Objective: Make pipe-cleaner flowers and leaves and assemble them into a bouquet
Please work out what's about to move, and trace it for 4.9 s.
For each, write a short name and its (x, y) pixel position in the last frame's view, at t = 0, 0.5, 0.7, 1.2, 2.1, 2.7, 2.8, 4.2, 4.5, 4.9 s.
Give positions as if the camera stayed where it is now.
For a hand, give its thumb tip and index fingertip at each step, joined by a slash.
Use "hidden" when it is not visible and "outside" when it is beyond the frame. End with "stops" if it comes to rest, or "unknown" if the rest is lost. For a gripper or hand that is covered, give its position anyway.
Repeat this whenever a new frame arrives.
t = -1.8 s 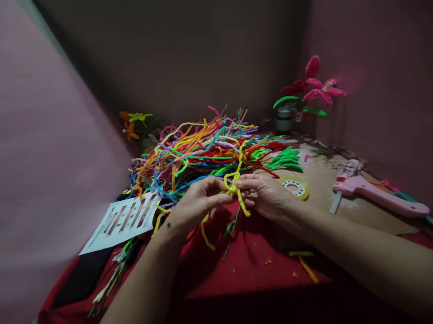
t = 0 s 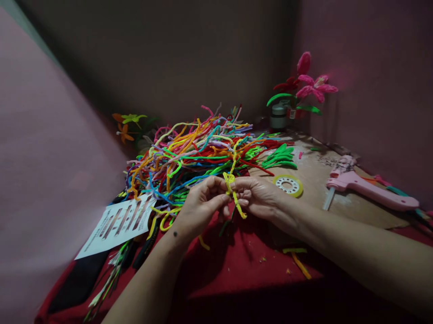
yellow pipe-cleaner petal: (231, 186) (231, 186) (230, 185) (231, 185) (233, 184) (231, 183) (232, 184) (220, 177) (222, 178) (222, 180)
left hand: (234, 197)/(229, 192) (234, 199)/(228, 190) (229, 208)/(227, 208) (230, 191)/(229, 190) (230, 191)/(231, 195) (225, 193)/(226, 196) (225, 189)/(225, 192) (222, 186)/(220, 188) (227, 191)/(226, 189) (226, 192)/(224, 188)
right hand: (232, 188)/(237, 186) (231, 187)/(239, 185) (233, 185)/(241, 184) (231, 185)/(238, 185) (233, 175)/(236, 177) (234, 172)/(239, 175) (234, 173)/(238, 176) (226, 181)/(229, 181) (225, 183)/(226, 182) (231, 187)/(228, 190)

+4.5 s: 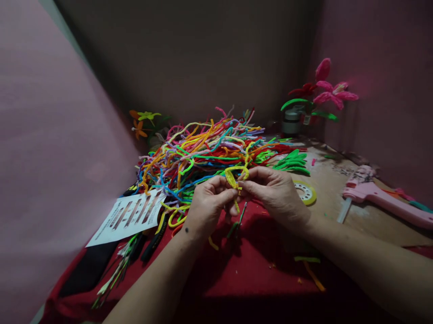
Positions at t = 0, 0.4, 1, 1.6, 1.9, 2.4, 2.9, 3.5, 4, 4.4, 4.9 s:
yellow pipe-cleaner petal: (235, 178) (235, 180) (234, 184) (234, 183) (235, 184) (238, 179) (238, 179) (241, 178) (241, 180) (236, 186) (243, 184)
left hand: (240, 192)/(238, 189) (239, 192)/(236, 188) (241, 196)/(237, 190) (240, 194)/(237, 190) (238, 195)/(236, 190) (240, 187)/(234, 184) (243, 189)/(237, 186) (239, 186)/(239, 184) (240, 189)/(238, 191) (236, 197)/(236, 199) (234, 195)/(232, 194)
right hand: (240, 183)/(240, 182) (244, 187)/(241, 190) (246, 192)/(243, 198) (246, 192)/(242, 198) (246, 194)/(245, 202) (245, 188)/(243, 191) (245, 188)/(243, 191) (241, 184)/(246, 185) (239, 193)/(240, 186) (240, 197)/(242, 191) (240, 185)/(242, 186)

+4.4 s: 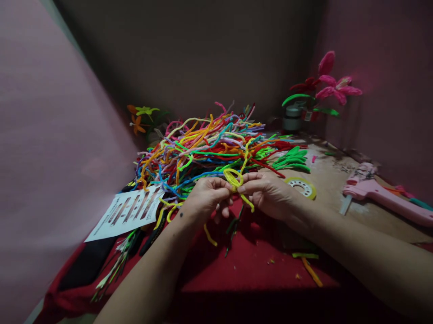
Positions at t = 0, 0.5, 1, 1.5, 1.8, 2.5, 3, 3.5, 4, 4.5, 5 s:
left hand: (235, 194)/(235, 195) (233, 191)/(231, 191) (236, 197)/(235, 204) (240, 196)/(234, 205) (227, 174)/(226, 186) (239, 199)/(235, 203) (243, 199)/(239, 206) (241, 186)/(237, 193) (238, 193)/(239, 201) (231, 193)/(236, 199) (241, 194)/(235, 200)
right hand: (239, 194)/(241, 187) (239, 181)/(241, 182) (236, 185)/(240, 192) (235, 193)/(241, 202) (237, 181)/(242, 190) (236, 183)/(239, 190) (236, 182)/(240, 191) (237, 182)/(238, 188) (237, 189)/(239, 193) (236, 185)/(240, 191) (238, 179)/(243, 185)

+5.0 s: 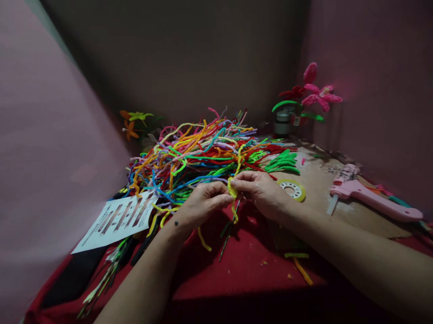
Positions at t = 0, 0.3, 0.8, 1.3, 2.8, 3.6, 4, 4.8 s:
yellow pipe-cleaner petal: (233, 189) (236, 183) (236, 188) (235, 188) (228, 186) (227, 197) (229, 200) (225, 201)
left hand: (235, 197)/(229, 203) (232, 191)/(229, 198) (239, 196)/(235, 203) (237, 197)/(229, 206) (226, 185)/(227, 179) (222, 188)/(223, 194) (228, 195)/(226, 201) (227, 193)/(223, 200)
right hand: (231, 182)/(236, 188) (236, 174)/(239, 182) (233, 179)/(240, 185) (233, 178)/(240, 184) (225, 187)/(233, 200) (223, 200)/(233, 211) (225, 206)/(233, 215) (223, 204)/(231, 213)

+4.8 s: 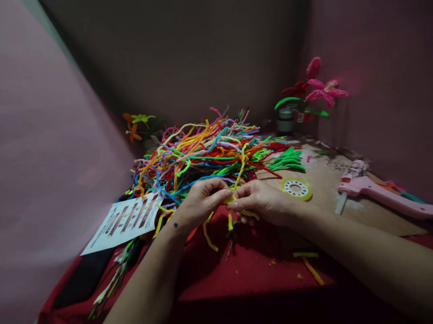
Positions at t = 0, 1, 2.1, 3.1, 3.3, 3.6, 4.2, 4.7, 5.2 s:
yellow pipe-cleaner petal: (231, 201) (231, 200) (232, 193) (236, 181) (240, 177) (238, 181) (246, 172) (251, 167) (249, 168)
left hand: (232, 192)/(228, 199) (232, 191)/(227, 199) (232, 182)/(224, 192) (234, 184)/(233, 187) (242, 196)/(238, 200) (237, 196)/(229, 208) (221, 193)/(228, 185) (252, 191)/(250, 198) (253, 190)/(250, 199)
right hand: (229, 204)/(237, 212) (231, 205)/(236, 211) (231, 201)/(242, 209) (234, 189)/(240, 197) (237, 182)/(242, 192) (237, 187)/(246, 196) (241, 176)/(252, 187) (246, 170)/(249, 178) (244, 172)/(246, 179)

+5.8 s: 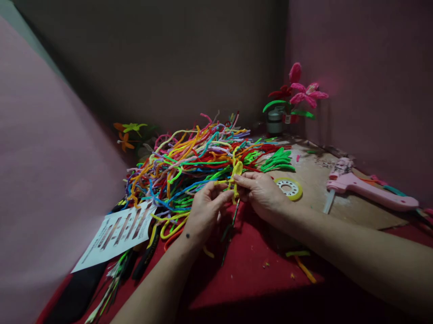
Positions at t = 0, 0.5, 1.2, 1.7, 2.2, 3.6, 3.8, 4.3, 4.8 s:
yellow pipe-cleaner petal: (237, 173) (232, 181) (232, 175) (235, 175) (235, 174) (225, 193) (227, 190) (229, 186) (230, 181)
red-handled scissors: (175, 238) (180, 230) (185, 222) (178, 251) hidden (207, 237) (187, 242) (180, 243) hidden
left hand: (236, 191)/(233, 192) (219, 186)/(218, 197) (181, 230)/(184, 231) (171, 254)/(175, 243) unknown
right hand: (232, 176)/(240, 186) (228, 187)/(237, 195) (230, 182)/(235, 188) (231, 183)/(235, 183) (231, 182)/(235, 184) (226, 204)/(229, 205) (225, 200)/(229, 202) (226, 200)/(227, 199) (227, 191)/(227, 191)

